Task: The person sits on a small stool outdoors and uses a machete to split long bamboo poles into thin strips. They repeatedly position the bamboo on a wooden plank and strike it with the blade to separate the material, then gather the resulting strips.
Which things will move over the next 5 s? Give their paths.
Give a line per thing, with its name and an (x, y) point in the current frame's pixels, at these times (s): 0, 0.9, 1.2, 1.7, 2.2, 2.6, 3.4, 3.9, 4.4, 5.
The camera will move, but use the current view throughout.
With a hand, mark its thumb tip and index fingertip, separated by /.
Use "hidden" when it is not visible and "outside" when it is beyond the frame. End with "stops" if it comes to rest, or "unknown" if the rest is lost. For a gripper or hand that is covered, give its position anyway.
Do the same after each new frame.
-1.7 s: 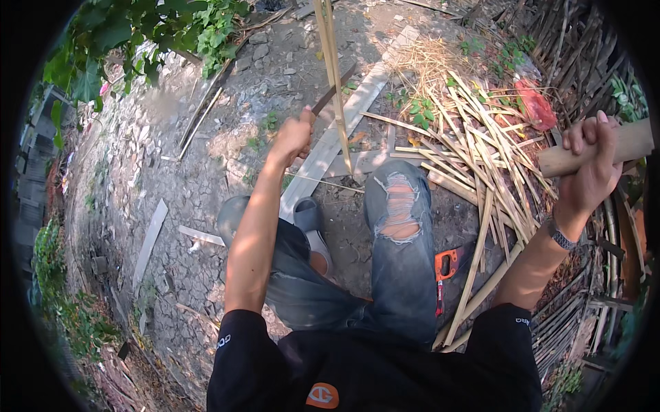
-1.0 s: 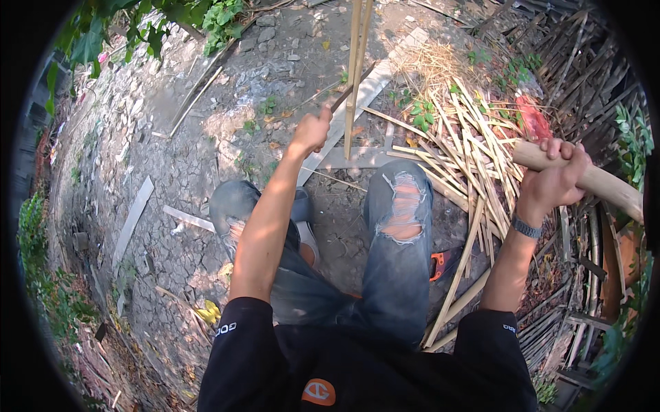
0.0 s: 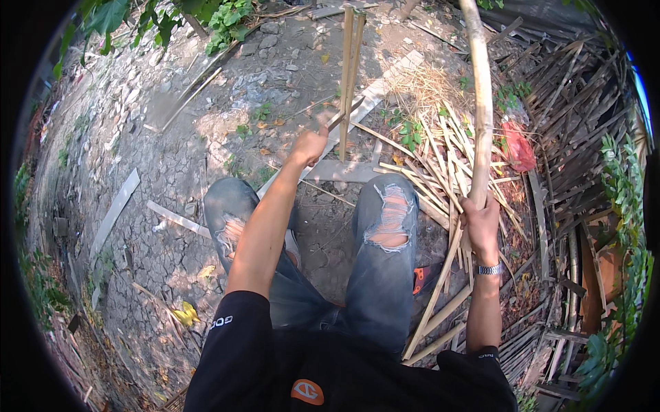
machete: (342, 113) (349, 136) (354, 139) (337, 135) (338, 144) (342, 155) (338, 161) (328, 172) (317, 172) (321, 179)
thick round bamboo club: (483, 108) (535, 138) (393, 156) (463, 130) (531, 194) (465, 127) (438, 251) (466, 262) stops
narrow split bamboo length: (349, 82) (373, 94) (385, 101) (347, 95) (345, 96) (347, 96) (365, 98) (404, 138) (397, 127) (415, 129)
left hand: (326, 123)/(320, 147) (337, 135)/(327, 159) (345, 144)/(334, 164) (321, 148)/(316, 171) (324, 156)/(317, 178) (332, 163)/(324, 183) (332, 165)/(321, 178) (334, 180)/(320, 179) (317, 187)/(310, 188) (318, 197)/(312, 202)
right hand: (465, 198)/(469, 198) (480, 197)/(482, 202) (417, 225)/(423, 217) (418, 217)/(423, 215) (470, 186)/(468, 189) (440, 199)/(443, 198) (411, 296)/(428, 283) (393, 120)/(399, 117) (391, 114)/(393, 120) (436, 106)/(433, 114)

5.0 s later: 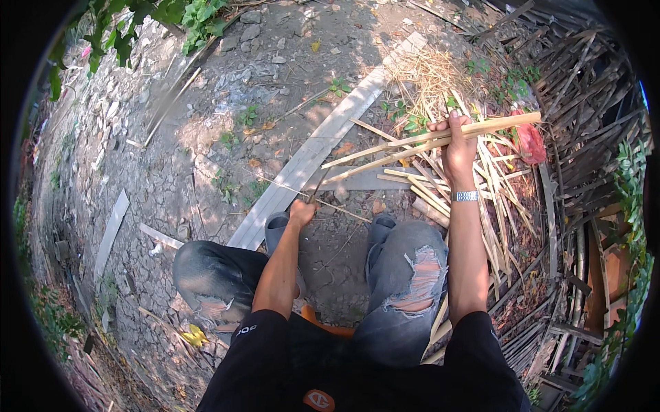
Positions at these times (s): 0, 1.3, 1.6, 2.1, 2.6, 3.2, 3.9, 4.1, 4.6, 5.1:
machete: (318, 185) (305, 154) (315, 126) (261, 130) (216, 122) (318, 121) (355, 129) (352, 120) (345, 122) (394, 128)
wide bamboo slat: hidden (455, 277) (465, 257) (560, 246) (584, 244) (426, 192) (422, 198) (424, 186) (415, 172) (413, 165)
left hand: (316, 206)/(310, 211) (304, 180)/(303, 195) (307, 161)/(306, 180) (274, 159)/(281, 178) (244, 174)/(258, 188) (293, 255)/(305, 259) (342, 245)/(343, 249) (334, 246)/(336, 254) (325, 247)/(332, 256) (372, 230)/(369, 239)
right hand: (455, 114)/(449, 123) (429, 324)/(434, 325) (449, 315)/(456, 309) (527, 293)/(536, 291) (535, 192)/(550, 168) (364, 161)/(363, 157) (350, 151)/(347, 141) (354, 146)/(352, 137) (352, 140)/(352, 132) (350, 140)/(350, 131)

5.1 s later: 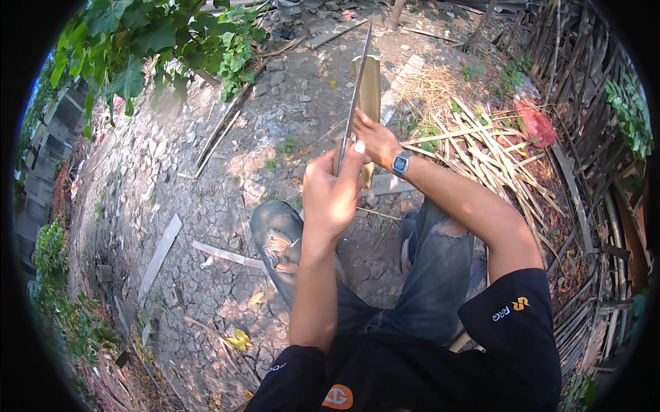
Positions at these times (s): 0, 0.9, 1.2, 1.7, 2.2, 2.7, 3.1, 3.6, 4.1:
machete: (356, 95) (388, 90) (387, 86) (376, 80) (370, 82) (358, 82) (366, 74) (364, 86) (351, 102)
thick round bamboo club: (483, 240) (483, 240) (483, 240) (483, 240) (483, 240) (471, 248) (601, 143) (511, 86) (489, 171)
wide bamboo slat: (369, 108) (386, 101) (377, 100) (382, 100) (394, 118) (389, 122) (388, 123) (381, 120) (368, 116)
left hand: (357, 144)/(364, 164) (393, 136)/(392, 154) (408, 136)/(387, 142) (378, 124)/(376, 143) (338, 127)/(344, 151) (323, 121)/(322, 149) (326, 111)/(313, 140) (327, 117)/(306, 140) (320, 109)/(303, 130)
right hand: (362, 140)/(362, 135) (376, 115)/(360, 110) (377, 128)/(355, 122) (368, 145)/(359, 129) (492, 208)/(497, 204) (450, 298)/(456, 299) (556, 167)/(553, 175) (513, 158)/(517, 159) (486, 191)/(488, 191)

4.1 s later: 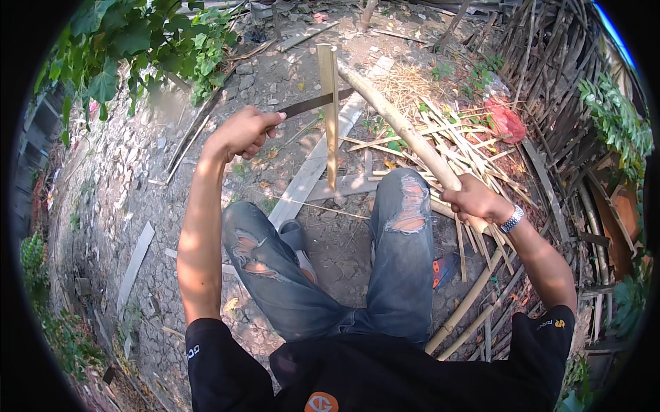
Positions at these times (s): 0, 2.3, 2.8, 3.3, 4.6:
machete: (315, 102) (332, 138) (332, 132) (324, 137) (332, 161)
thick round bamboo club: (407, 132) (490, 73) (525, 89) (553, 105) (506, 119)
wide bamboo slat: (331, 115) (359, 104) (348, 96) (336, 111) (344, 98)
left hand: (284, 110)/(267, 130) (307, 161)/(300, 158) (319, 152)/(307, 158) (302, 163)/(294, 170) (320, 184)/(313, 187)
right hand: (451, 185)/(455, 185) (495, 145)/(496, 146) unknown

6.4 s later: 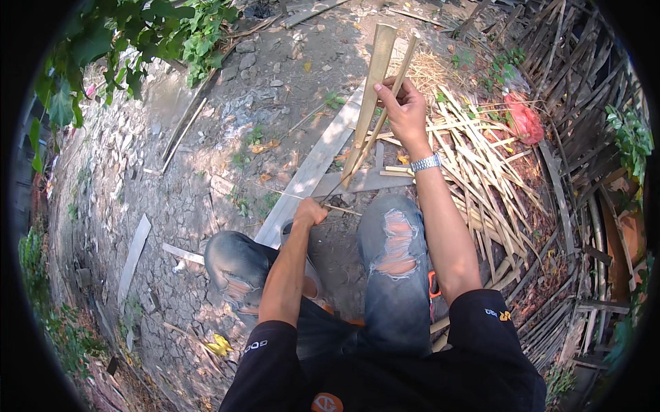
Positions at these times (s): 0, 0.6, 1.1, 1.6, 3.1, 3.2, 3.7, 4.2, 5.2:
machete: (334, 190) (327, 192) (330, 200) (309, 145) (418, 100) (366, 79) (281, 142) (409, 115) (331, 187)
wide bamboo slat: (369, 103) (316, 91) (269, 241) (269, 241) (269, 241) (269, 241) (269, 241) (269, 241) (252, 227)
thin bamboo strip: (390, 103) (388, 116) (432, 139) (415, 124) (407, 108) (448, 130) (510, 217) stops
left hand: (325, 210)/(313, 210) (322, 219)/(318, 224) (325, 225)/(320, 230) (313, 177)/(317, 192) (403, 181)/(394, 195) (351, 190)/(349, 206) (305, 225)/(314, 236) (379, 224)/(374, 205) (236, 225)/(241, 229)
right hand: (378, 87)/(382, 87) (388, 102)/(381, 92) (432, 124)/(436, 115) (412, 128)/(417, 125) (408, 125)/(414, 121) (461, 128)/(464, 128) (499, 212)/(492, 201) (409, 200)/(398, 200) (373, 236)/(382, 241)

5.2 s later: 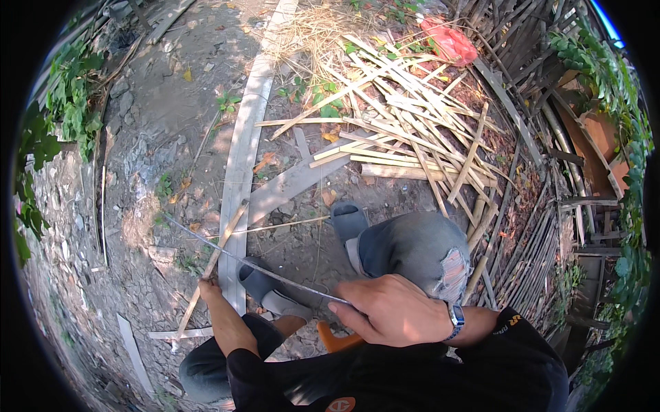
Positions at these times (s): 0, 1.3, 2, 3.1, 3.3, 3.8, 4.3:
machete: (258, 268) (301, 241) (316, 205) (328, 173) (320, 208) (77, 334) (70, 336)
wide bamboo slat: (211, 268) (215, 256) (151, 296) (209, 294) (218, 284) (234, 295) (233, 268)
left hand: (196, 277)/(203, 276) (160, 196)/(145, 179) (152, 187)/(160, 159) (210, 171)/(203, 153) (222, 169)/(216, 153) (235, 177)/(228, 160) (238, 170)/(227, 156)
right hand: (337, 312)/(349, 307) (361, 280)/(364, 272) (374, 265)/(379, 261) (388, 263)/(379, 216) (400, 302)/(401, 245) (317, 361)/(256, 359) (311, 365)/(246, 364)

